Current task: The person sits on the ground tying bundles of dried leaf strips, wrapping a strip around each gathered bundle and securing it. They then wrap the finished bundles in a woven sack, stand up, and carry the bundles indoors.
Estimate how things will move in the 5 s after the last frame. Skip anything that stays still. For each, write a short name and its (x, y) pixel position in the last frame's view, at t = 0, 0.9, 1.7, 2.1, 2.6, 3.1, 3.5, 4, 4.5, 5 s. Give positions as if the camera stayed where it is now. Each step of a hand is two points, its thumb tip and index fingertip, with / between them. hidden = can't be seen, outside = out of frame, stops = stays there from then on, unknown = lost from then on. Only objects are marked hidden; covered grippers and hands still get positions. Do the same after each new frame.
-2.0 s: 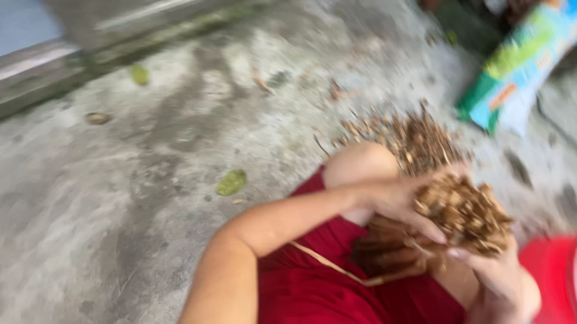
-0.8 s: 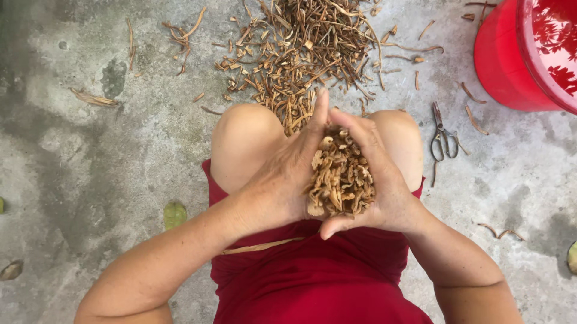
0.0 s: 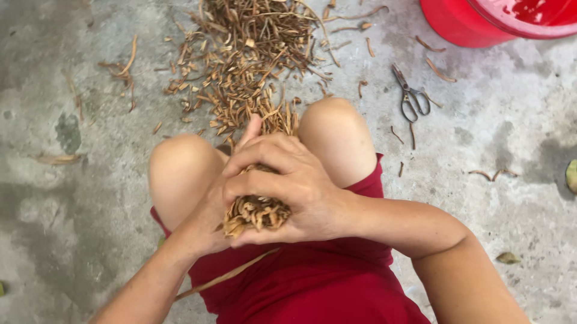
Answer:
bundle of dried leaf strips: (257, 205) (247, 134) (265, 161) (270, 154) (277, 122) (280, 124) (281, 127) (281, 127) (276, 121) (273, 118)
single dried leaf tying strip: hidden hidden hidden (294, 36) (198, 118) (242, 93) (232, 127) (267, 186) (299, 184) (299, 147)
left hand: (283, 220)/(266, 137) (268, 213)/(269, 182) (269, 171)/(275, 150) (284, 178)/(276, 130) (296, 167)/(263, 88) (226, 143)/(217, 78) (214, 149)/(213, 138) (281, 181)/(274, 183) (279, 168)/(274, 159) (288, 171)/(284, 156)
right hand: (238, 243)/(229, 192) (214, 206)/(231, 184) (308, 48)/(307, 35) (315, 41)/(311, 33) (273, 87)/(260, 82) (280, 83)/(267, 79) (342, 70)/(338, 65) (360, 155)/(349, 153) (309, 165)/(310, 156) (301, 171)/(296, 165)

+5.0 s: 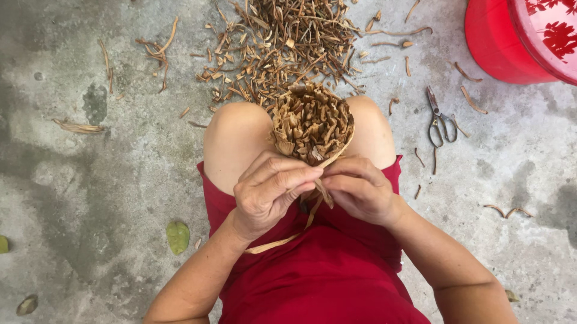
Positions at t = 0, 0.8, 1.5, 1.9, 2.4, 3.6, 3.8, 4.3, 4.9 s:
bundle of dried leaf strips: (311, 128) (312, 133) (314, 147) (313, 134) (313, 134) (318, 152) (323, 149) (302, 131) (298, 131)
single dried leaf tying strip: (332, 160) (329, 173) (329, 185) (328, 160) (317, 166) (342, 175) (352, 174) (328, 166) (304, 166)
left hand: (318, 184)/(318, 169) (322, 224)/(323, 204) (278, 199)/(280, 219) (291, 180)/(302, 189) (287, 195)/(279, 176) (339, 259)/(307, 243) (375, 236)/(354, 227) (376, 167)/(380, 143) (345, 171)/(363, 156)
right hand: (325, 183)/(325, 177) (364, 160)/(356, 156) (360, 185)/(354, 192) (364, 145)/(354, 157) (367, 145)/(356, 155) (367, 159)/(361, 174) (377, 156)/(373, 165) (359, 231)/(350, 218) (367, 134)/(371, 120)

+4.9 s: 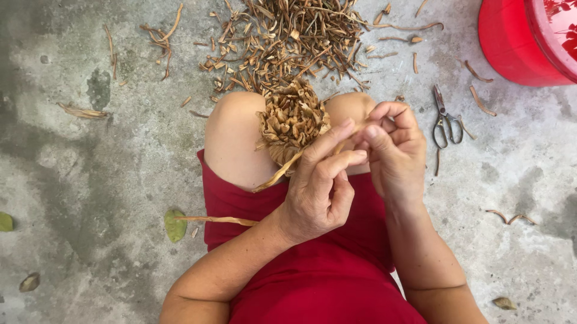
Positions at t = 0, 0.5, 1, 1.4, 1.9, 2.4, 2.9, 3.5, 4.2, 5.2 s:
bundle of dried leaf strips: (294, 124) (298, 125) (301, 120) (296, 111) (297, 123) (298, 131) (294, 135) (295, 180) (303, 179) (303, 182)
single dried leaf tying strip: (298, 160) (327, 143) (329, 138) (316, 145) (297, 156) (314, 153) (308, 161) (299, 225) (306, 233) (316, 233)
left hand: (339, 167)/(355, 153) (342, 188)/(337, 174) (321, 161)/(318, 149) (317, 177)/(313, 167) (301, 158)/(292, 148) (304, 177)/(292, 168) (256, 94)/(276, 83) (284, 216)/(290, 209) (295, 234)/(289, 221) (294, 233)/(287, 235)
right hand: (365, 131)/(370, 117) (365, 113)/(359, 115) (362, 110)/(356, 110) (293, 169)/(303, 161) (325, 189)/(339, 161) (341, 124)/(339, 117) (332, 118)/(332, 102) (323, 221)/(320, 215) (316, 226)/(315, 221) (319, 235)/(321, 223)

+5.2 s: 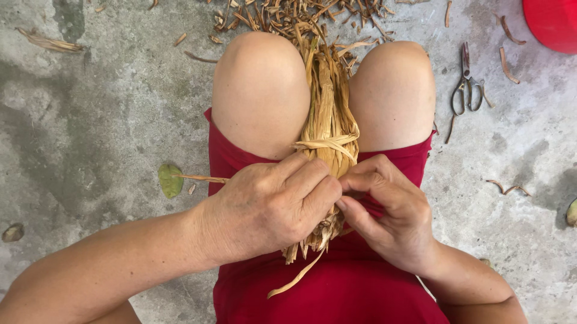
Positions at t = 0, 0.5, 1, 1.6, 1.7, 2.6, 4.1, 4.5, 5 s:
bundle of dried leaf strips: (328, 140) (328, 138) (327, 129) (330, 136) (330, 133) (324, 142) (327, 136) (326, 126) (325, 127)
single dried leaf tying strip: (339, 195) (338, 193) (343, 200) (332, 203) (335, 205) (325, 212) (338, 210) (330, 206) (330, 203)
left hand: (317, 195)/(312, 197) (327, 191)/(319, 182) (331, 201)/(322, 193) (327, 214)/(313, 198) (332, 216)/(318, 201) (297, 210)/(306, 197) (325, 206)/(335, 189) (319, 207)/(308, 196) (323, 201)/(309, 199)
right hand: (339, 198)/(342, 185) (339, 196)/(338, 194) (350, 209)/(358, 196) (338, 207)/(344, 197) (336, 209)/(344, 199) (330, 212)/(336, 202) (340, 203)/(340, 202) (334, 205)/(343, 201) (333, 208)/(339, 201)

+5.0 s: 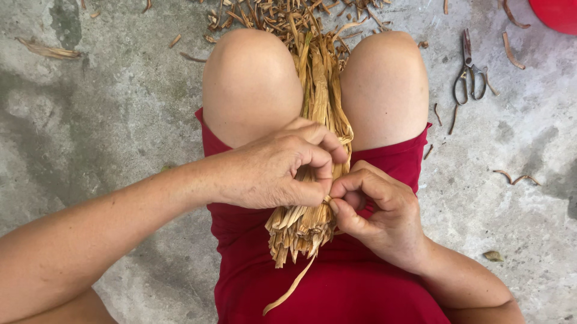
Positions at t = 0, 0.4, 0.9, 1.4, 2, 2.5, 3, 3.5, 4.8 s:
bundle of dried leaf strips: (320, 121) (322, 123) (318, 122) (313, 150) (348, 21) outside outside outside outside
single dried leaf tying strip: (327, 199) (325, 200) (328, 194) (330, 188) outside hidden hidden hidden outside
left hand: (320, 197)/(306, 195) (322, 201)/(305, 187) (319, 212)/(322, 200) (335, 174)/(330, 167) (258, 17)/outside outside unknown
right hand: (332, 204)/(337, 196) (333, 201)/(328, 198) (331, 201)/(321, 179) (347, 194)/(345, 157) (377, 23)/outside unknown

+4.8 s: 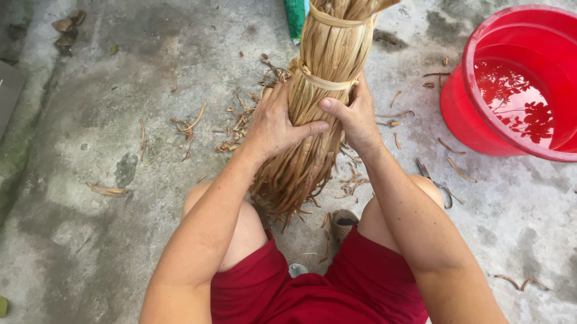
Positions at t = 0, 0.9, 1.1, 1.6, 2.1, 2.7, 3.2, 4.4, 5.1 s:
bundle of dried leaf strips: (317, 103) (389, 130) (390, 123) (372, 123) (313, 119) (324, 117) (325, 126) (298, 131) (214, 126)
single dried leaf tying strip: (338, 20) hidden hidden hidden (306, 25) (354, 47) (360, 40) hidden hidden
left hand: (326, 131)/(301, 81) (273, 119)/(280, 120) (287, 164)/(293, 168) (293, 141)/(295, 138) (323, 137)/(303, 84) (337, 141)/(299, 78) (339, 131)/(294, 78) (270, 85)/(268, 79) (146, 109)/(146, 78)
right hand: (324, 100)/(339, 59) (440, 67)/(394, 56) (443, 67)/(399, 57) (452, 72)/(394, 57) (347, 92)/(327, 70) (353, 94)/(367, 90) (349, 93)/(373, 72) (304, 129)/(313, 94) (297, 131)/(300, 88)

